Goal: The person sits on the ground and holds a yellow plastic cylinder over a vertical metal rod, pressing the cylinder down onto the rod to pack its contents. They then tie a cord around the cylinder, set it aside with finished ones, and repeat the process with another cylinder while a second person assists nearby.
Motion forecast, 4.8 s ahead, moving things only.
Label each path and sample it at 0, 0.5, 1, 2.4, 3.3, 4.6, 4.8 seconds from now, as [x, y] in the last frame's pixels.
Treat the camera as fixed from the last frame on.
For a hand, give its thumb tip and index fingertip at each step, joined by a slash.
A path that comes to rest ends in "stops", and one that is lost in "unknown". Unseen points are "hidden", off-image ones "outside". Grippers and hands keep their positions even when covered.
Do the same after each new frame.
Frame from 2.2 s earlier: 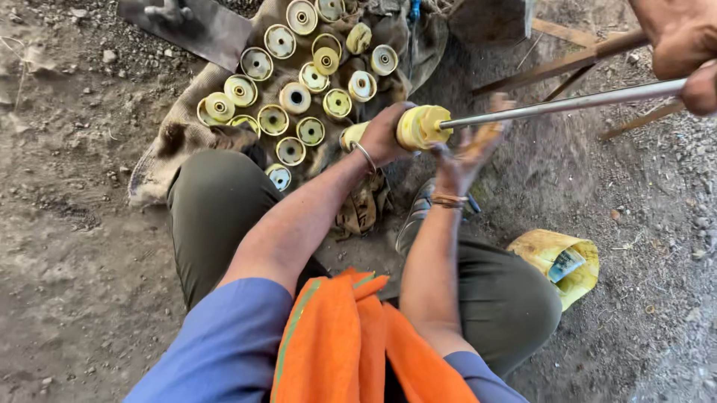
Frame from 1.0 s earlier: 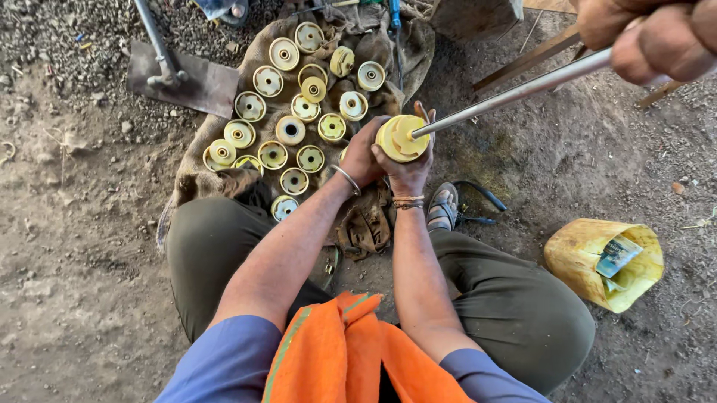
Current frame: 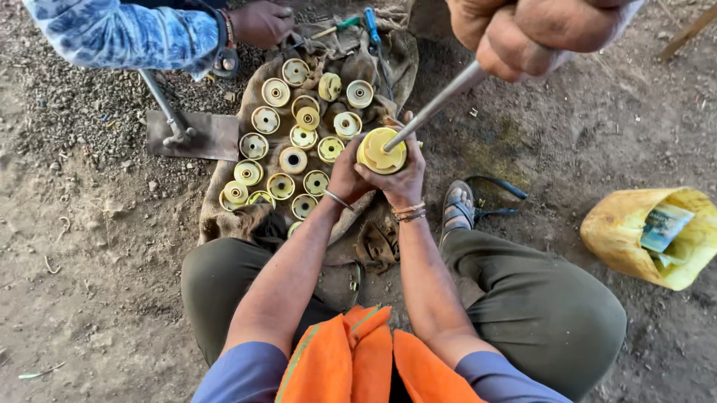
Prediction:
yellow plastic cylinder stack on a metal rod: [381, 152] [386, 153] [382, 158] [366, 161] [362, 170] [357, 191] [358, 183]
left hand: [390, 172]/[378, 133] [396, 177]/[384, 123] [394, 187]/[384, 130] [359, 133]/[347, 143] [358, 135]/[344, 161] [367, 156]/[348, 156] [350, 146]/[349, 153]
right hand: [360, 167]/[404, 119] [364, 170]/[391, 129] [358, 173]/[385, 136] [383, 144]/[375, 153] [374, 142]/[371, 154] [361, 169]/[362, 173] [366, 167]/[368, 172]

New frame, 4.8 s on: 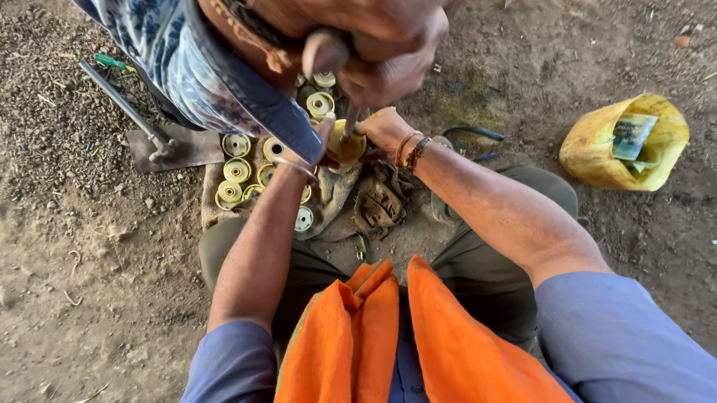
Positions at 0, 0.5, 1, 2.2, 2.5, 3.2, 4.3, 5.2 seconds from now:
yellow plastic cylinder stack on a metal rod: [346, 146] [345, 145] [347, 143] [344, 145] [342, 145] [343, 131] [343, 129] [340, 110]
left hand: [332, 111]/[332, 121] [332, 126]/[331, 132] [333, 132]/[331, 140] [333, 124]/[329, 124] [329, 124]/[317, 120] [365, 150]/[337, 109] [362, 147]/[338, 111] [367, 112]/[335, 76]
right hand: [351, 127]/[353, 132] [345, 128]/[354, 134] [346, 130]/[354, 130] [349, 128]/[359, 130] [354, 144]/[350, 116] [339, 152]/[327, 108] [343, 170]/[367, 131] [422, 140]/[425, 99]

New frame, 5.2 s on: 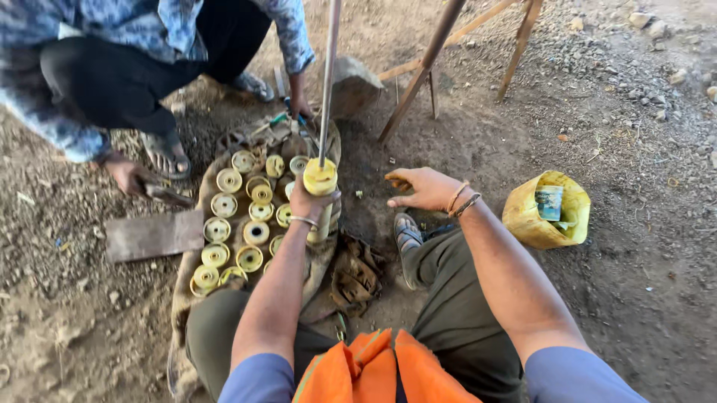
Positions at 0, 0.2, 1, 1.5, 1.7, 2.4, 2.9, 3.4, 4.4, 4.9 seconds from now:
left hand: [342, 190]/[315, 164] [341, 193]/[318, 168] [336, 194]/[308, 174] [328, 192]/[299, 167] [330, 195]/[302, 171] [342, 200]/[312, 172] stops
right hand: [391, 206]/[389, 177] [399, 214]/[399, 187] [402, 219]/[397, 191] [400, 220]/[395, 191] [399, 220]/[394, 192] [399, 220]/[396, 192] stops

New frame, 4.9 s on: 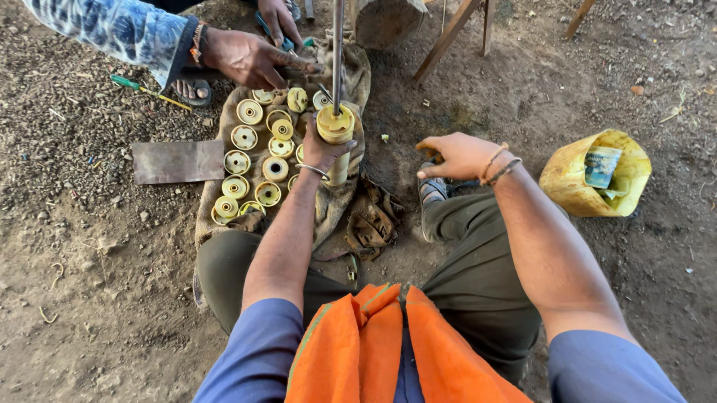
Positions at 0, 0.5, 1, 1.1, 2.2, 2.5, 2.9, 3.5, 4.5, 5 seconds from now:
yellow plastic cylinder stack on a metal rod: [336, 135] [336, 138] [332, 135] [333, 136] [336, 132] [351, 141] [369, 147] [355, 148] stops
brown rag: [373, 219] [373, 219] [374, 214] [375, 210] [378, 169] [382, 159] [379, 198] [374, 216] [380, 221] [380, 221]
cord-like strip of emery cloth: [352, 266] [352, 266] [352, 266] [352, 266] [352, 266] [352, 266] [352, 266] [352, 266] [338, 258] [356, 265]
left hand: [358, 142]/[327, 110] [358, 146]/[327, 114] [352, 145]/[325, 111] [353, 146]/[327, 111] [360, 145]/[330, 108] [371, 159]/[350, 117] [381, 167]/[360, 124] [336, 188]/[314, 154] [313, 252]/[298, 243] [332, 242]/[321, 228]
right hand: [419, 176]/[420, 147] [382, 202]/[386, 191] [379, 209]/[388, 216] [383, 203]/[389, 213] [403, 149]/[406, 140] [401, 145]/[399, 136] [394, 164]/[400, 168] [328, 219]/[328, 209] [350, 270]/[353, 262] [346, 256]/[352, 252]

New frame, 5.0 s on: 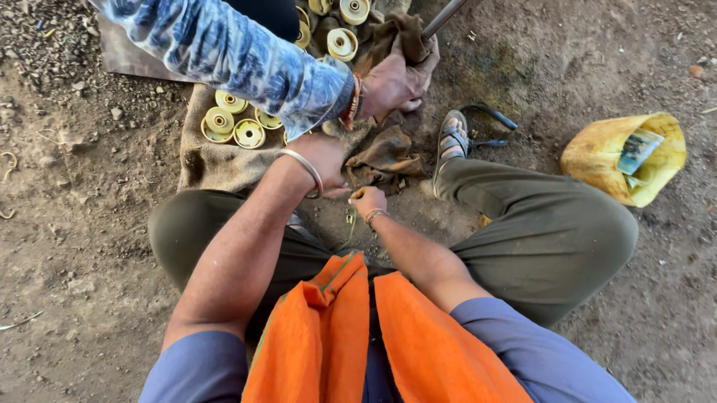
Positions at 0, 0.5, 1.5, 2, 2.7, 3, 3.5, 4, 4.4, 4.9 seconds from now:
cord-like strip of emery cloth: [351, 207] [357, 187] [461, 106] outside [390, 50] [389, 67] [376, 78] [375, 75] [374, 74] [371, 83]
left hand: [338, 186]/[327, 167] [352, 187]/[348, 165] [427, 132]/[420, 127] [392, 79]/[385, 54] [391, 79]/[387, 66] [399, 118]/[400, 107] [378, 139]/[373, 137] [372, 154]/[368, 152] [370, 156]/[369, 147] [371, 146]/[367, 146]
right hand: [344, 198]/[350, 194] [347, 189]/[348, 190] [510, 112]/[500, 92] [488, 23]/[484, 13] [421, 63]/[408, 51] [413, 88]/[412, 91] [394, 109]/[394, 110] [393, 115]/[395, 119] [393, 123]/[395, 125] [396, 144]/[399, 149]

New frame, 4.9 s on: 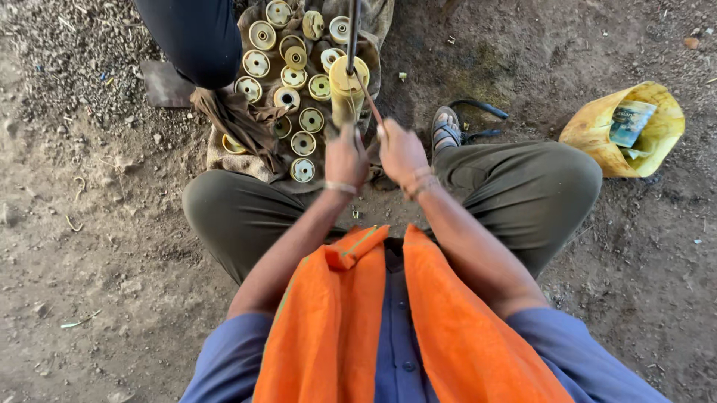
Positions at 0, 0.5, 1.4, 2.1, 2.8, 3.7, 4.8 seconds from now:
cord-like strip of emery cloth: [362, 87] [366, 83] [369, 72] [358, 85] [372, 87] [360, 92] [370, 69]
left hand: [359, 134]/[356, 135] [362, 137]/[360, 136] [357, 107]/[358, 109] [357, 159]/[357, 153] [358, 101]/[358, 95] [357, 147]/[357, 146] [365, 113]/[364, 110]
right hand: [380, 128]/[384, 133] [381, 120]/[383, 125] [397, 144]/[396, 143] [376, 95]/[382, 91] [378, 145]/[382, 140] [371, 100]/[375, 103] [384, 126]/[384, 116]

